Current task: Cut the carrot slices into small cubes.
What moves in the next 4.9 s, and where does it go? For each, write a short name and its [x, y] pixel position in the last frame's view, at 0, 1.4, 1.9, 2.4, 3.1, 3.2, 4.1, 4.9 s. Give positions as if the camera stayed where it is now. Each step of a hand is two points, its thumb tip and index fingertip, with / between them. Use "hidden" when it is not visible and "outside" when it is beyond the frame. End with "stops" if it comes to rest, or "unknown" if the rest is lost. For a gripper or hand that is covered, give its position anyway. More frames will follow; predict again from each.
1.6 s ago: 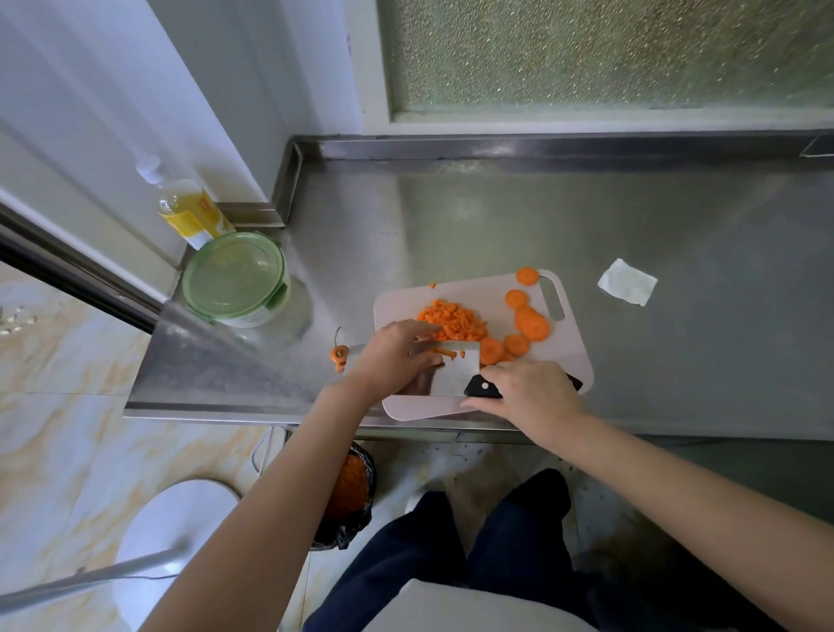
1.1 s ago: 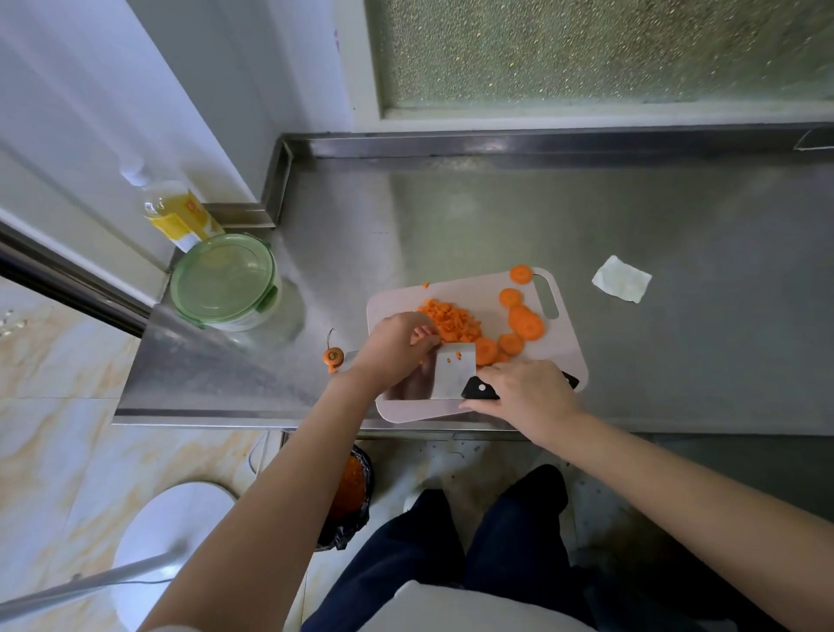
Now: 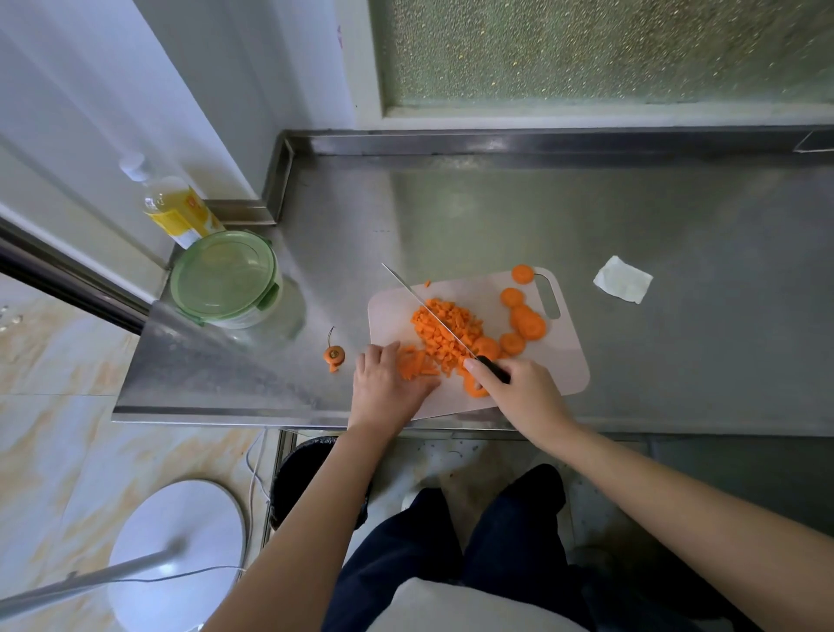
kitchen knife with black handle: [446, 327] [432, 334] [418, 341] [410, 338] [417, 333] [415, 335] [407, 340] [410, 325]
left hand: [432, 373]/[394, 339] [423, 384]/[410, 355] [409, 375]/[408, 361] [413, 372]/[411, 359] [413, 379]/[406, 352] [414, 378]/[407, 355] [408, 378]/[411, 372] [412, 371]/[412, 357]
right hand: [467, 358]/[476, 390] [453, 358]/[468, 402] [441, 358]/[465, 397] [428, 356]/[451, 388] [442, 350]/[466, 392] [439, 353]/[464, 392] [428, 357]/[451, 388] [435, 345]/[454, 385]

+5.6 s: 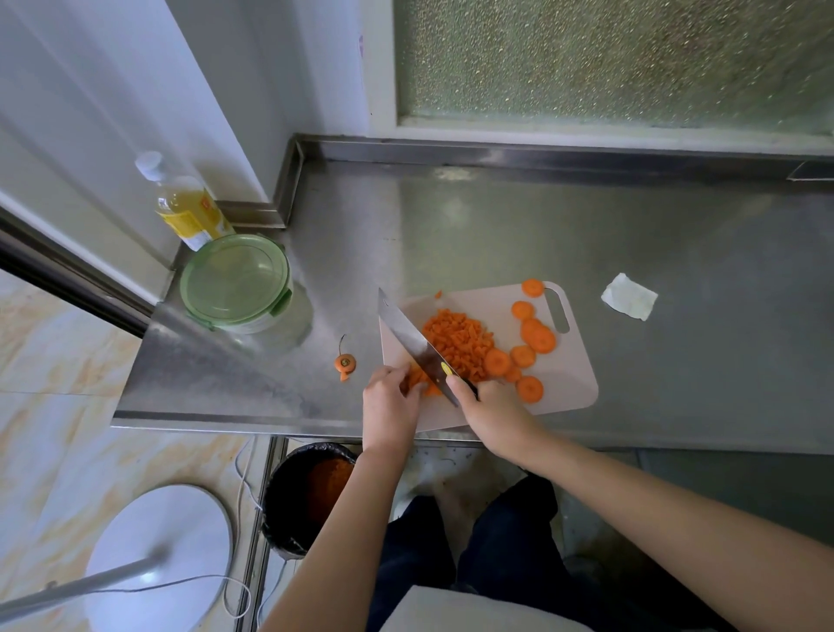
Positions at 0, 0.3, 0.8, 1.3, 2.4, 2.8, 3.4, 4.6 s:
right hand: [448, 373]/[467, 414] [447, 371]/[467, 415] [437, 378]/[446, 403] [454, 365]/[469, 404] [444, 373]/[465, 417] [436, 379]/[451, 416] [456, 361]/[466, 397] [449, 371]/[467, 413]

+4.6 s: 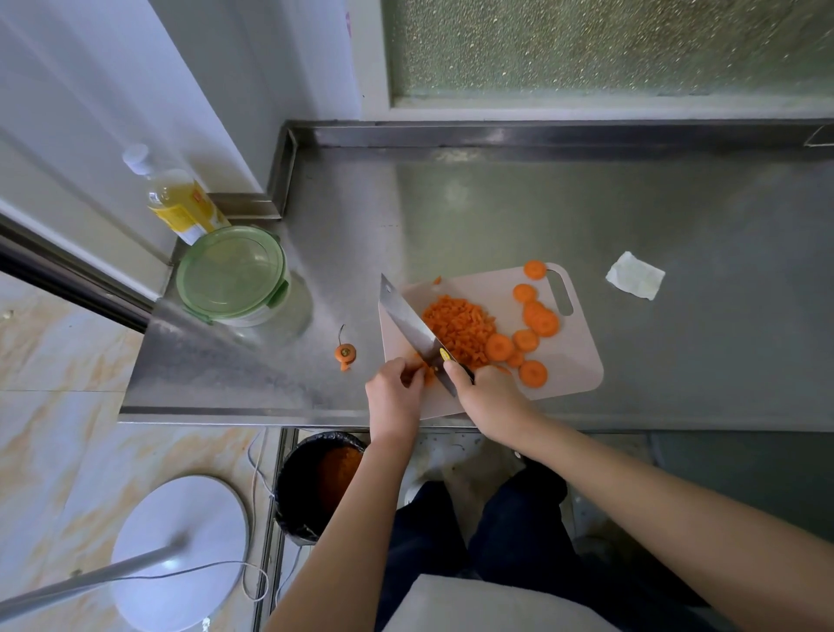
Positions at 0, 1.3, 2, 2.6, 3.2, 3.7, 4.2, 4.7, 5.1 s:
kitchen knife with black handle: [424, 340] [535, 271] [599, 245] [594, 245] [586, 245] [589, 251] [586, 255] [582, 256] [574, 255]
bunch of carrot strips: [421, 375] [456, 334] hidden hidden hidden hidden hidden hidden hidden
round carrot slices: [534, 270] [534, 270] [525, 282] [516, 292] [513, 307] hidden hidden hidden [474, 296]
round carrot slice: [524, 293] [524, 293] [524, 293] [524, 293] [525, 310] hidden hidden hidden hidden
left hand: [417, 370]/[421, 366] [454, 326]/[454, 320] [526, 272]/[555, 257] [516, 294]/[524, 279] [523, 314]/[525, 303] [519, 336]/[518, 316] [518, 351]/[523, 350] [511, 351]/[511, 357] [480, 298]/[483, 286]
right hand: [449, 358]/[468, 399] [561, 300]/[571, 338] [615, 271]/[625, 310] [613, 271]/[624, 310] [604, 275]/[622, 317] [606, 281]/[620, 325] [603, 285]/[619, 334] [601, 287]/[615, 335] [592, 287]/[608, 336]

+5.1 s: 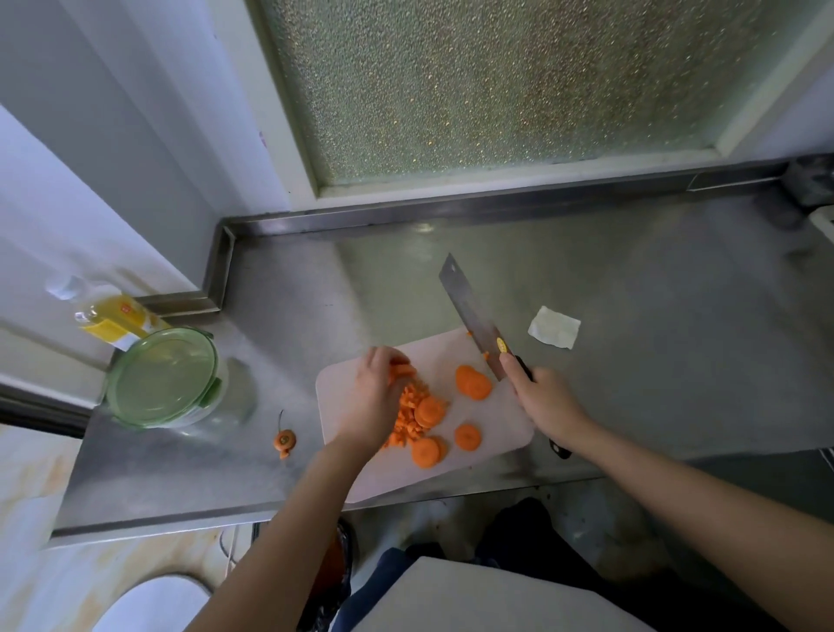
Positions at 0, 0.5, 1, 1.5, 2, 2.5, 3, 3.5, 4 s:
kitchen knife with black handle: [481, 326] [360, 415] [370, 409] [360, 420] stops
round carrot slices: [401, 370] [283, 429] [320, 448] [345, 448] [351, 451] [351, 446] [350, 451] stops
left hand: [403, 374]/[404, 363] [292, 427]/[292, 411] [338, 443]/[338, 430] [361, 444]/[355, 433] [384, 450]/[355, 419] [367, 443]/[358, 427] [370, 443]/[356, 429] [355, 440]/[348, 437] [355, 439]/[351, 435]
right hand: [501, 353]/[521, 399] [378, 425]/[407, 458] [393, 430]/[417, 462] [379, 452]/[401, 476] [378, 446]/[400, 477] [379, 446]/[402, 478] [377, 445]/[402, 476] [391, 423]/[409, 474] [388, 431]/[409, 483]

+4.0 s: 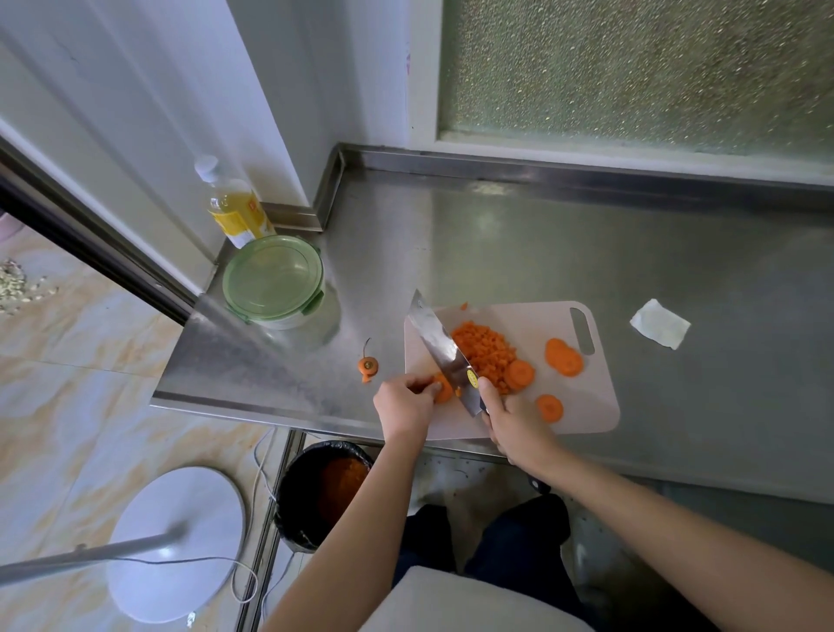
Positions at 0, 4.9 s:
kitchen knife with black handle: [450, 358] [428, 364]
right hand: [477, 380]/[490, 433] [452, 386]/[463, 411]

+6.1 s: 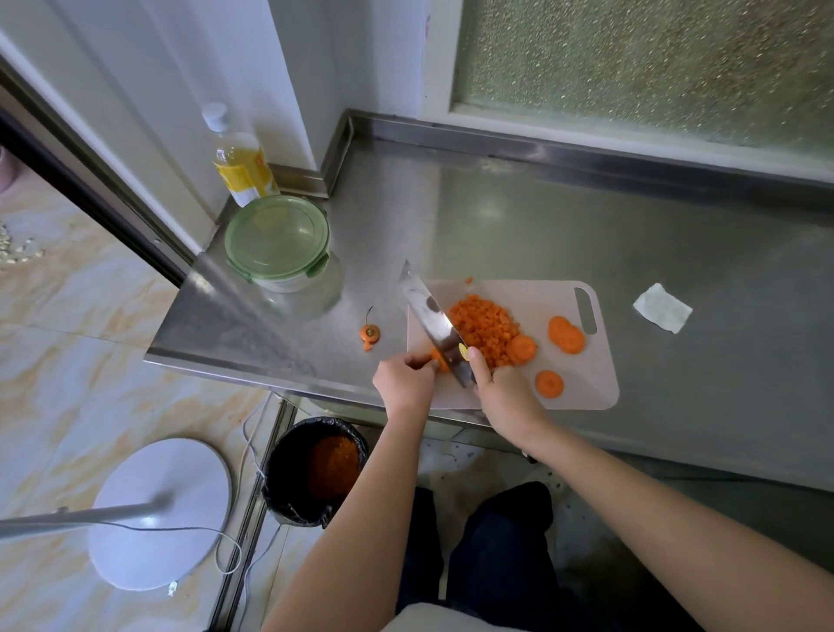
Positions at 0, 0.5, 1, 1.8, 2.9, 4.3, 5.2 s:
kitchen knife with black handle: [443, 334] [440, 340] [434, 336] [431, 333] [490, 311] [483, 307] [457, 333]
round carrot slices: [438, 361] [436, 363] [437, 363] [437, 364] [446, 350] [449, 346] [437, 354]
left hand: [433, 359]/[431, 356] [431, 357]/[432, 353] [432, 359]/[436, 361] [430, 358]/[434, 358] [430, 360]/[444, 337] [453, 347]/[432, 333] [428, 367]/[435, 346]
right hand: [469, 348]/[488, 404] [464, 354]/[482, 400] [465, 352]/[472, 363] [456, 344]/[471, 397] [519, 330]/[527, 383] [511, 329]/[521, 381] [479, 348]/[490, 400]

